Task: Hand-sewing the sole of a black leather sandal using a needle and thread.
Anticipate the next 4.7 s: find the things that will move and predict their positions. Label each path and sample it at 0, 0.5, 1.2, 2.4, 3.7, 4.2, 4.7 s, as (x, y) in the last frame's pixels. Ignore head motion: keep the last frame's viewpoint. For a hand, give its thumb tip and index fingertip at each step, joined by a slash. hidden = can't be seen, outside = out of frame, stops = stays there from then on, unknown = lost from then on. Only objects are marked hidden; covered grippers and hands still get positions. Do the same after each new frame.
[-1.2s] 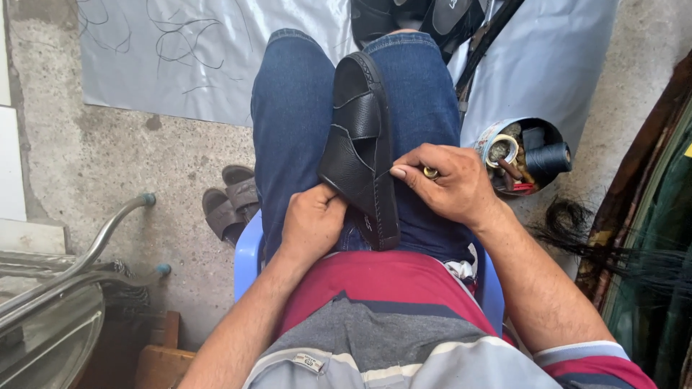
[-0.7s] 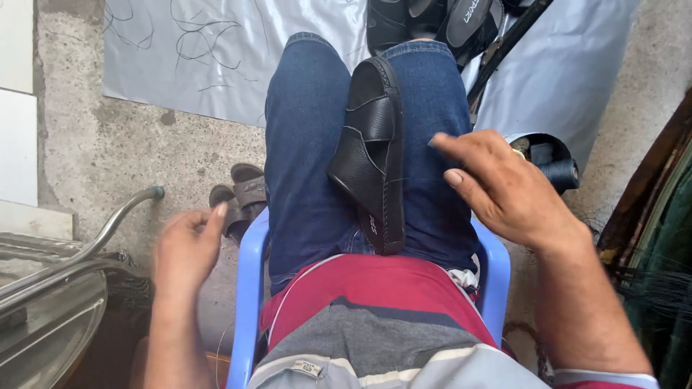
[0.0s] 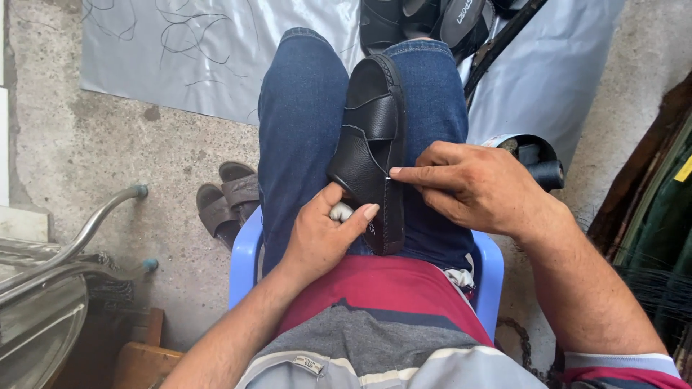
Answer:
sewing awl with brass fitting: (394, 178) hidden hidden (400, 176) (473, 173) (453, 173) (431, 173)
left hand: (371, 210)/(365, 193) (377, 204)/(362, 228) (344, 214)/(351, 212) (352, 205)/(345, 208) (384, 214)/(387, 213) (348, 210)/(342, 198) (309, 250)/(354, 286)
right hand: (425, 187)/(392, 173) (418, 190)/(395, 173) (409, 187)/(410, 184) (438, 199)/(399, 171) (466, 190)/(453, 178) (442, 176)/(442, 149) (403, 173)/(402, 167)

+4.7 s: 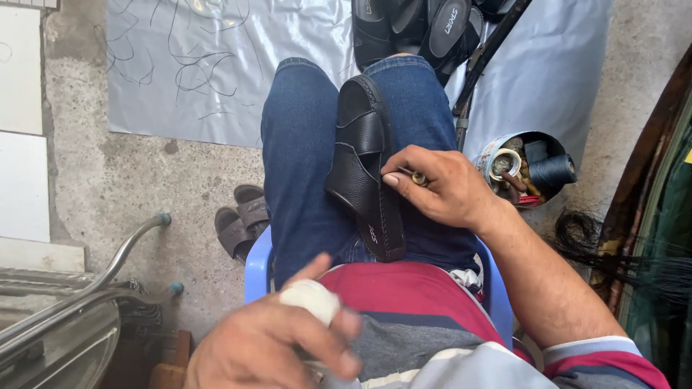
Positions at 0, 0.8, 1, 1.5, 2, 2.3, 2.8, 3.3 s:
sewing awl with brass fitting: (415, 176) (431, 188) (430, 188) (481, 172) (389, 183) (387, 183) hidden hidden
left hand: (308, 258)/(351, 289) (350, 206)/(358, 214) (348, 205)/(357, 215) (240, 241)/(233, 232) (374, 215)/(363, 200) (373, 208)/(366, 209) (370, 207)/(369, 214) (372, 207)/(372, 225)
right hand: (389, 179)/(388, 174) (398, 177)/(392, 174) (397, 180)/(391, 173) (469, 198)/(459, 160) (418, 189)/(388, 178) (418, 187)/(386, 176) (414, 192)/(386, 176) (402, 191)/(385, 177)

